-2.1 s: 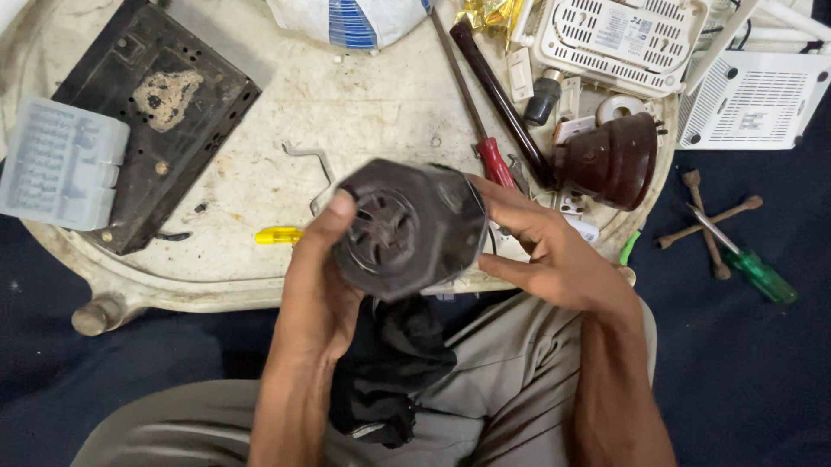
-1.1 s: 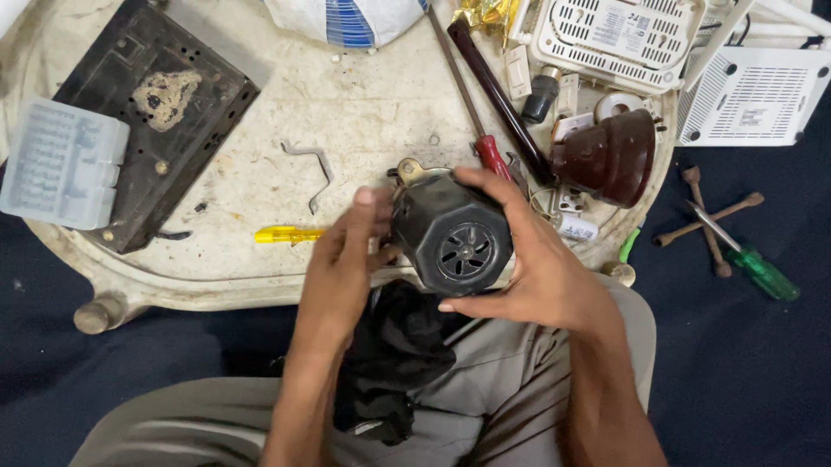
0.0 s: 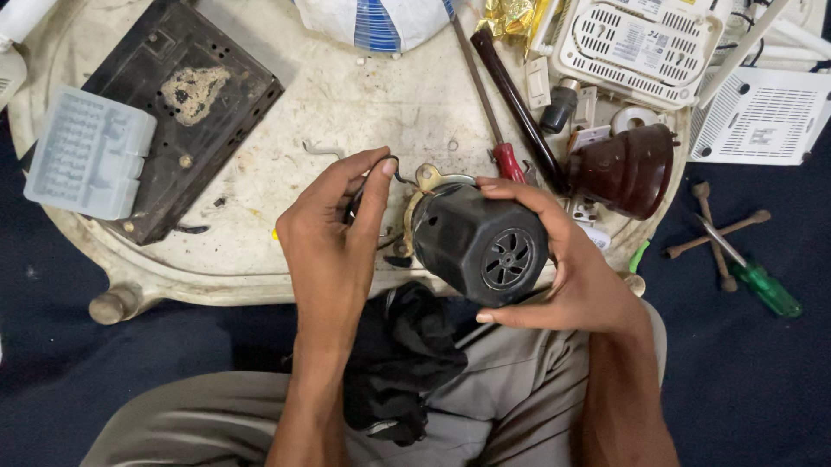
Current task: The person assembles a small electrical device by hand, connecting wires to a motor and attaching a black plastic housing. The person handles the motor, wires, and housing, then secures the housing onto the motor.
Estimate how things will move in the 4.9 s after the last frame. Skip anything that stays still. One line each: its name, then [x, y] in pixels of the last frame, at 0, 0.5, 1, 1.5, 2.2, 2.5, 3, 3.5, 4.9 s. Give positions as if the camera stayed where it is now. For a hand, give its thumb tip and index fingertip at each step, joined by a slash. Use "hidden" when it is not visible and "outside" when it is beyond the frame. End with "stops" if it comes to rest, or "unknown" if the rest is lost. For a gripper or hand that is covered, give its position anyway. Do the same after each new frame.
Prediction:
black plastic vented housing: [482, 243] [478, 245] [510, 234] [516, 247] [596, 203] [596, 199] [534, 214] [563, 185] [525, 212]
black motor wire: [367, 184] [351, 223] [359, 251] [418, 211] [473, 234] [391, 204] [314, 211] [422, 197] [429, 225]
left hand: [385, 174]/[379, 156] [355, 178]/[345, 163] [352, 187]/[365, 172] [420, 238]/[418, 199] [447, 251]/[452, 217] [362, 218]/[365, 172] [282, 183]/[264, 148] [399, 219]/[404, 193] [449, 194]/[425, 201]
right hand: [488, 325]/[489, 192] [490, 330]/[489, 194] [548, 309]/[536, 160] [566, 334]/[547, 169] [718, 242]/[615, 176] [720, 226]/[631, 171] [664, 222]/[553, 149] [691, 185]/[572, 126] [634, 209]/[544, 150]

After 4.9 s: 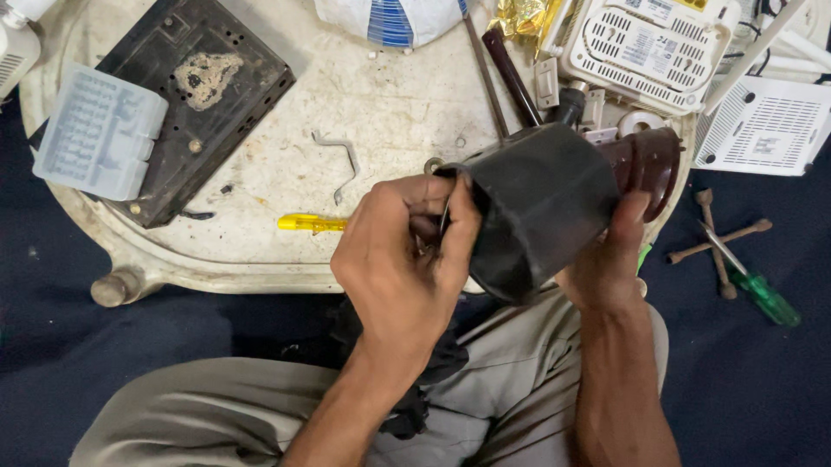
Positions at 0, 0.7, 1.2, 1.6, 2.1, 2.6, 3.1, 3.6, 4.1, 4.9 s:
black plastic vented housing: [535, 210] [516, 222] [507, 229] [495, 234] [468, 238] [519, 192] [477, 235] [479, 232] [495, 239] [602, 230]
black motor wire: [445, 218] [473, 203] [492, 193] [488, 181] [304, 223] [321, 202] [240, 237] [291, 219] [241, 217] [431, 213]
left hand: [465, 188]/[442, 193] [451, 195]/[434, 178] [455, 212]/[448, 179] [481, 213]/[466, 156] [302, 222]/[304, 193] [137, 168]/[164, 145] [45, 214]/[56, 191] [250, 147]/[225, 114] [169, 158]/[149, 109] [414, 225]/[427, 206]
right hand: [647, 208]/[554, 150] [576, 271]/[537, 185] [535, 289]/[534, 176] [523, 297]/[515, 172] [491, 318]/[514, 175] [514, 255]/[565, 129] [473, 301]/[489, 184] [479, 304]/[488, 184] [515, 312]/[517, 193] [671, 236]/[633, 169]

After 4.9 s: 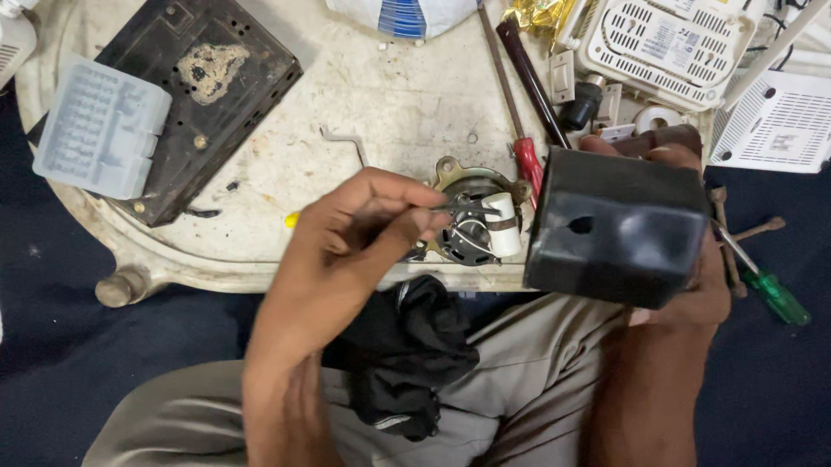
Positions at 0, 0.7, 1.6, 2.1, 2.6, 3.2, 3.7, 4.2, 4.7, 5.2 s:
black plastic vented housing: [618, 228] [604, 237] [541, 245] [521, 230] [502, 246] [503, 218] [510, 218] [513, 218] [510, 218] [517, 218]
black motor wire: [441, 210] [492, 221] [525, 256] [524, 228] [210, 239] [234, 215] [203, 195] [434, 142] [402, 165] [383, 167]
left hand: [424, 222]/[437, 202] [456, 211]/[486, 206] [478, 245]/[490, 218] [507, 257]/[511, 209] [101, 160]/[100, 132] [72, 175]/[99, 166] [165, 204]/[213, 160] [437, 241]/[429, 196] [440, 222]/[436, 199] [430, 201]/[438, 217]
right hand: [692, 237]/[651, 165] [615, 317]/[647, 168] [573, 323]/[564, 173] [553, 313]/[556, 163] [549, 325]/[538, 184] [514, 293]/[522, 163] [531, 294]/[533, 157] [528, 289]/[535, 155] [528, 290]/[535, 157] [555, 294]/[555, 161]

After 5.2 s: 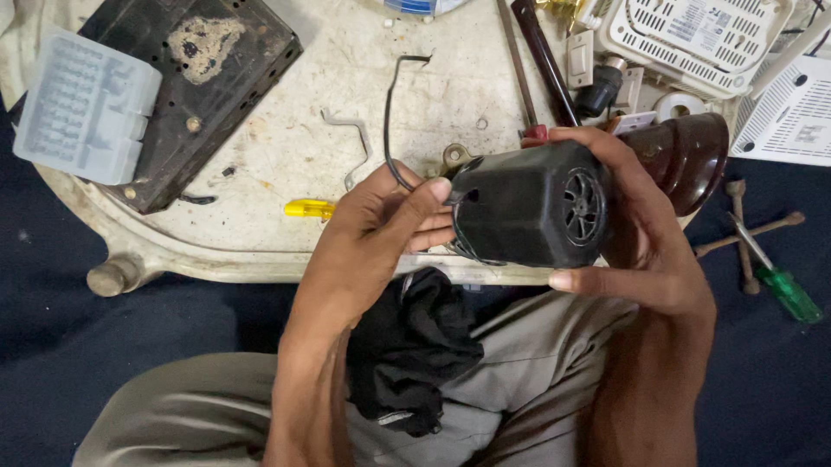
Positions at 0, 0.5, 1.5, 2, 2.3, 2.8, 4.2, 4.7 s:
black plastic vented housing: [530, 206] [533, 208] [511, 222] [501, 224] [496, 225] [496, 223] [499, 217] [501, 217]
black motor wire: [388, 149] [382, 154] [359, 150] [343, 139] [385, 151] [365, 102] stops
left hand: [437, 187]/[445, 203] [429, 181]/[441, 198] [412, 163]/[433, 173] [359, 151]/[394, 161] [437, 195]/[421, 165] [387, 156]/[324, 124] [474, 222]/[470, 179] [478, 239]/[481, 184]
right hand: [567, 287]/[573, 146] [562, 289]/[570, 145] [517, 300]/[523, 163] [501, 299]/[502, 180] [483, 300]/[492, 176] [479, 291]/[507, 171] [487, 299]/[511, 165] [492, 303]/[512, 175]

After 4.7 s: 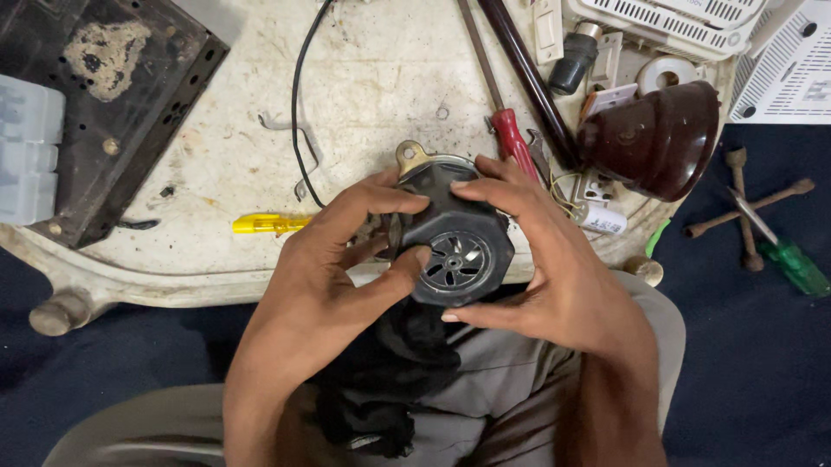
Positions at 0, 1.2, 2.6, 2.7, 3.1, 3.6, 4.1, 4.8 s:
black plastic vented housing: [451, 236] [417, 225] [321, 190] [332, 196] [324, 179] [339, 161] [372, 200] [165, 128]
black motor wire: [295, 97] [295, 97] [407, 259] [416, 254] [427, 239] [451, 213] [427, 203] [386, 185]
left hand: [423, 266]/[422, 203] [419, 320]/[358, 144] [189, 206]/[256, 169] [191, 205]/[264, 173] [219, 201]/[275, 190] [222, 206]/[316, 160] [229, 218]/[321, 125] [24, 248]/[98, 143]
right hand: [450, 327]/[460, 187] [455, 288]/[511, 139] [415, 282]/[426, 230] [420, 278]/[426, 246] [446, 256]/[441, 241] [469, 228]/[464, 215] [442, 253]/[447, 230] [514, 210]/[513, 201]

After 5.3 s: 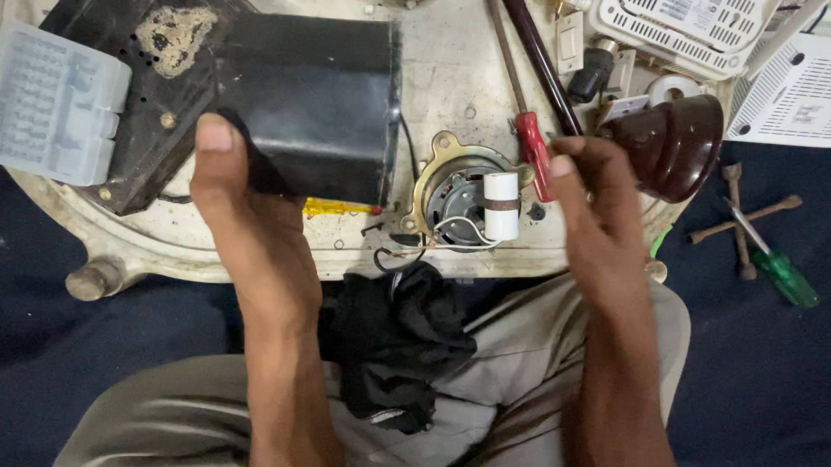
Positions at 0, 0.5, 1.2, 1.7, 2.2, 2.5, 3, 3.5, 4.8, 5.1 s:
black plastic vented housing: [306, 109] [362, 122] [358, 143] [286, 151] [272, 163] [282, 154] [291, 160] [281, 160] [325, 157] [318, 154]
round motor with white capacitor: [466, 200] [464, 187] [481, 191] [454, 194] [457, 196] [457, 192] [469, 191] [467, 192] [482, 192] [475, 199]
left hand: [211, 142]/[265, 99] [264, 112]/[322, 96] [220, 139]/[295, 83] [225, 181]/[297, 105] [282, 175]/[333, 114] [332, 192]/[317, 109] [278, 187]/[310, 143] [274, 190]/[315, 143] [192, 150]/[275, 93] [190, 165]/[255, 104]
right hand: [555, 165]/[554, 147] [520, 154]/[492, 160] [488, 195]/[522, 144] [420, 262]/[492, 233] [421, 260]/[496, 237] [425, 255]/[496, 228] [430, 268]/[545, 198] [421, 271]/[582, 176] [502, 215]/[538, 156] [542, 178]/[513, 157]

